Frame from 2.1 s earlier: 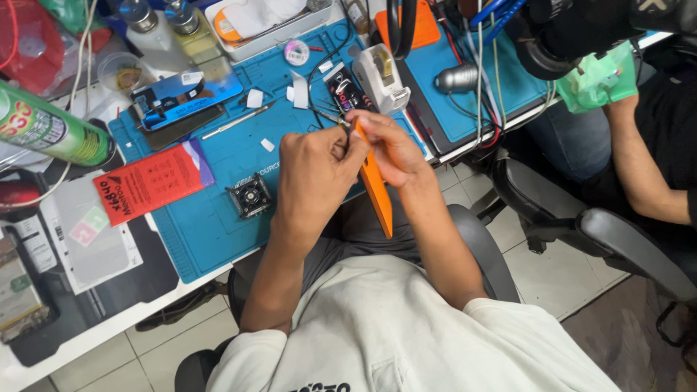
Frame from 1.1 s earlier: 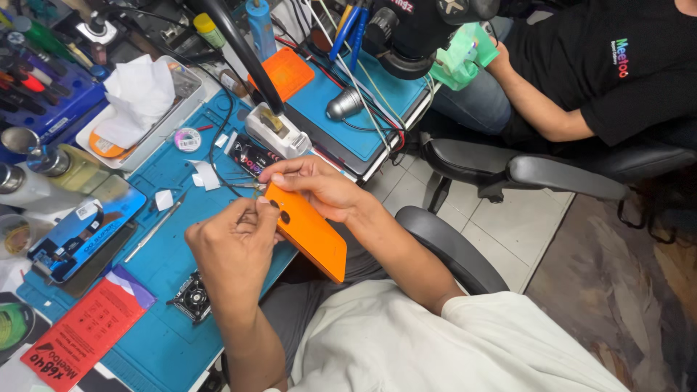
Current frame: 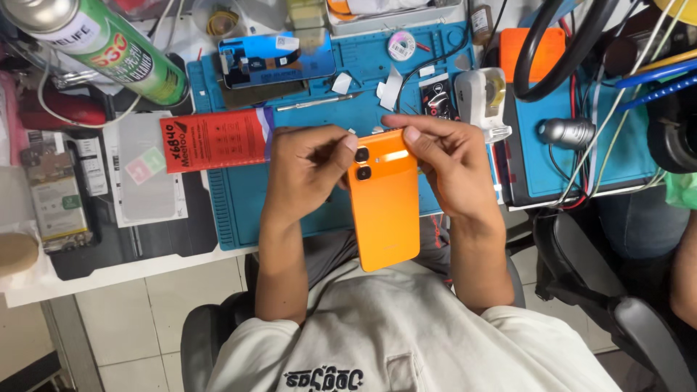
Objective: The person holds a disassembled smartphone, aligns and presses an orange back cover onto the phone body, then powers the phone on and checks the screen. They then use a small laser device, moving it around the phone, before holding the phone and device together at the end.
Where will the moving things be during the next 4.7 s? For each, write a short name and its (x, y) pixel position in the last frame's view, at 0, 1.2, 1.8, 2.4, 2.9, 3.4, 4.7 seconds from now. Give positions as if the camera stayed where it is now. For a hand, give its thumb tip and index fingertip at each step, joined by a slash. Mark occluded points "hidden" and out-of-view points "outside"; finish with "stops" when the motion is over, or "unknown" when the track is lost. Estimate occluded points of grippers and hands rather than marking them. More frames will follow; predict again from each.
orange smartphone: (384, 199) (395, 169) (413, 169) (416, 174) (424, 162) (424, 190) (391, 175)
left hand: (354, 138)/(355, 146) (373, 155)/(363, 131) (370, 153)/(381, 143) (357, 154)/(382, 142) (368, 175)/(366, 158) (397, 189)/(385, 188) (361, 145)/(352, 136)
right hand: (408, 131)/(389, 119) (421, 161)/(420, 146) (432, 154)/(433, 139) (468, 140)/(490, 112) (455, 137)/(476, 106) (431, 145)/(425, 127) (392, 143)/(404, 112)

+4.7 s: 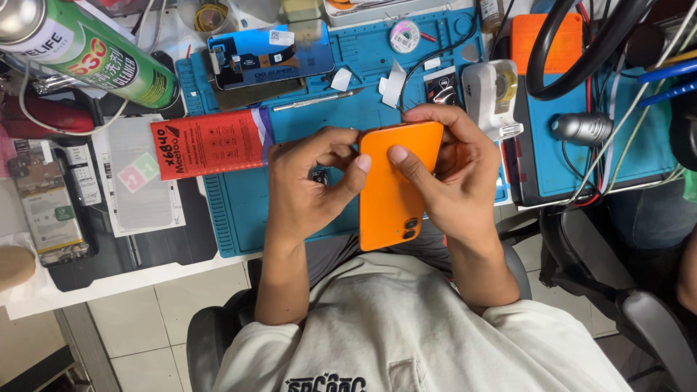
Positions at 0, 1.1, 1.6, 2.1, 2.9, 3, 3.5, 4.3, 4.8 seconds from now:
orange smartphone: (396, 185) (393, 192) (394, 163) (389, 180) (400, 162) (398, 157) (425, 124) (387, 102) (361, 121)
left hand: (363, 154)/(354, 145) (348, 128)/(345, 144) (348, 144)/(350, 140) (338, 155)/(337, 159) (338, 161)/(339, 129) (332, 157)/(332, 129) (354, 167)/(350, 141) (360, 162)/(352, 157) (337, 158)/(285, 60)
right hand: (397, 151)/(409, 118) (413, 123)/(399, 93) (371, 119)/(379, 111) (373, 129)/(363, 127) (415, 139)/(409, 128) (417, 130)/(423, 109) (407, 123)/(475, 48) (394, 149)/(436, 72) (382, 168)/(386, 122)

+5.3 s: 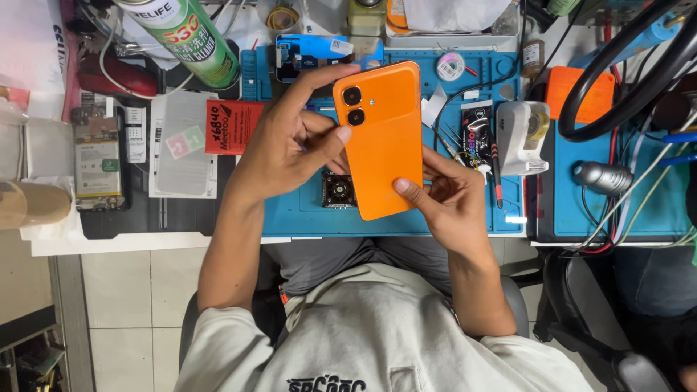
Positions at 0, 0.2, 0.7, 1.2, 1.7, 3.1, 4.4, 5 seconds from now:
orange smartphone: (383, 140) (385, 141) (387, 140) (396, 131) (431, 106) (393, 109) (340, 151) (304, 192)
left hand: (346, 135)/(348, 66) (344, 127)/(352, 72) (339, 86)/(353, 73) (359, 131)/(343, 59) (384, 181)/(385, 166) (357, 177)/(364, 173) (369, 127)/(337, 92) (258, 148)/(244, 146)
right hand: (398, 183)/(405, 140) (401, 184)/(408, 143) (401, 184)/(410, 143) (410, 176)/(421, 136) (433, 153)/(444, 119) (422, 188)/(428, 136) (382, 191)/(377, 166) (362, 196)/(351, 180)

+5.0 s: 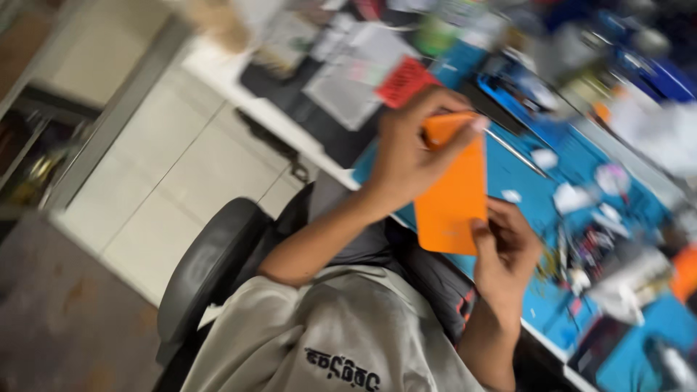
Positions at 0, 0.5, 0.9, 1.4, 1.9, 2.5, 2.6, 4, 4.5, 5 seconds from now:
orange smartphone: (452, 183) (354, 158) (264, 168) (181, 190) (187, 198) (195, 195) (186, 206) (600, 284) (609, 292) (586, 270)
left hand: (480, 123)/(463, 114) (322, 93)/(324, 102) (214, 117)/(224, 125) outside (126, 218)/(140, 185) (135, 207)/(148, 176) (134, 206)/(149, 175) (563, 275)/(580, 254) (584, 271)/(675, 222) (608, 236)/(614, 201)
right hand: (480, 222)/(480, 202) (400, 173)/(393, 164) (308, 172)/(278, 142) (208, 263)/(183, 168) (194, 275)/(170, 183) (206, 215)/(174, 162) (202, 259)/(170, 177) (603, 329)/(590, 289) (602, 337)/(601, 301) (583, 315)/(578, 280)

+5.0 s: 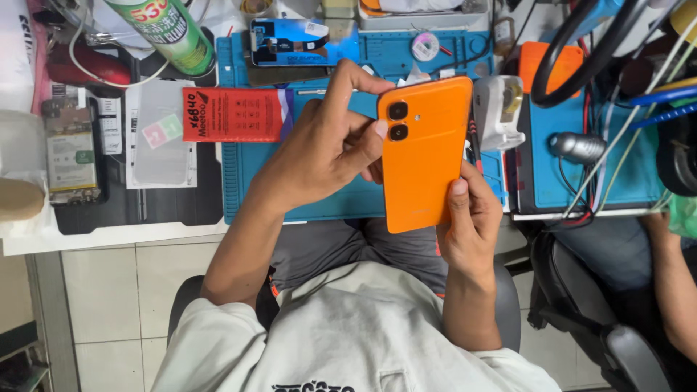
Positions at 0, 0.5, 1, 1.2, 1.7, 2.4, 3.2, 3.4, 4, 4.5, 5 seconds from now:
orange smartphone: (423, 154) (402, 151) (390, 150) (416, 117) (426, 97) (430, 81) (420, 101) (427, 103) (388, 108) (390, 120) (376, 134)
left hand: (390, 125)/(379, 91) (366, 95)/(359, 84) (387, 62)/(384, 56) (371, 59)/(376, 48) (396, 121)/(386, 122) (385, 143)/(380, 136) (386, 132)/(375, 137) (401, 140)/(384, 139) (414, 131)/(359, 50) (429, 123)/(413, 37) (403, 48)/(377, 53)
right hand: (460, 183)/(443, 157) (443, 179)/(429, 159) (449, 197)/(433, 151) (459, 173)/(459, 120) (461, 150)/(461, 107) (435, 165)/(463, 100) (450, 143)/(453, 127) (443, 137)/(440, 119) (422, 164)/(401, 133) (431, 164)/(402, 148) (420, 171)/(388, 156)

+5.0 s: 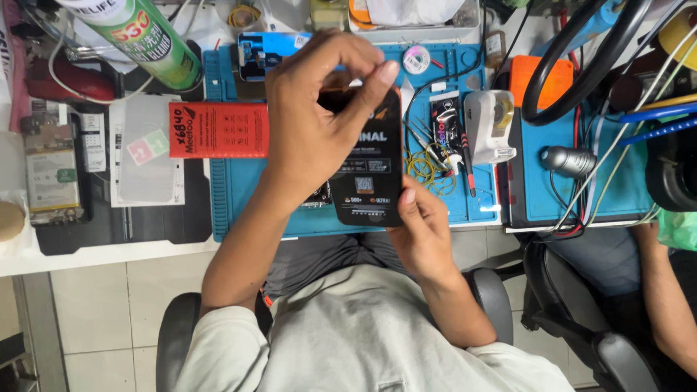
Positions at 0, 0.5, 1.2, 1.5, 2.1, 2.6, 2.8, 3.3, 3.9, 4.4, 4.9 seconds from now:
orange smartphone: (366, 156) (406, 123) (403, 144) (410, 143) (426, 151) (431, 163) (426, 143) (575, 130) outside outside outside
small square black and green device: (319, 195) (319, 195) (319, 195) (319, 195) (315, 192) (247, 175) (260, 162) (332, 162) (345, 160) (351, 165) (344, 166)
left hand: (392, 73)/(366, 76) (394, 199)/(356, 94) (373, 142)/(362, 61) (360, 137)/(346, 61) (315, 210)/(310, 160) (244, 183)/(245, 147) (272, 187)/(241, 142) (336, 176)/(315, 133) (348, 170)/(337, 120) (350, 174)/(347, 124) (348, 173)/(336, 121)
right hand: (411, 191)/(379, 174) (455, 154)/(410, 131) (452, 151)/(375, 143) (465, 144)/(378, 138) (483, 153)/(396, 141) (488, 174)/(406, 149) (481, 155)/(392, 151) (595, 128)/(551, 153) outside/(672, 258) outside outside/(696, 275)

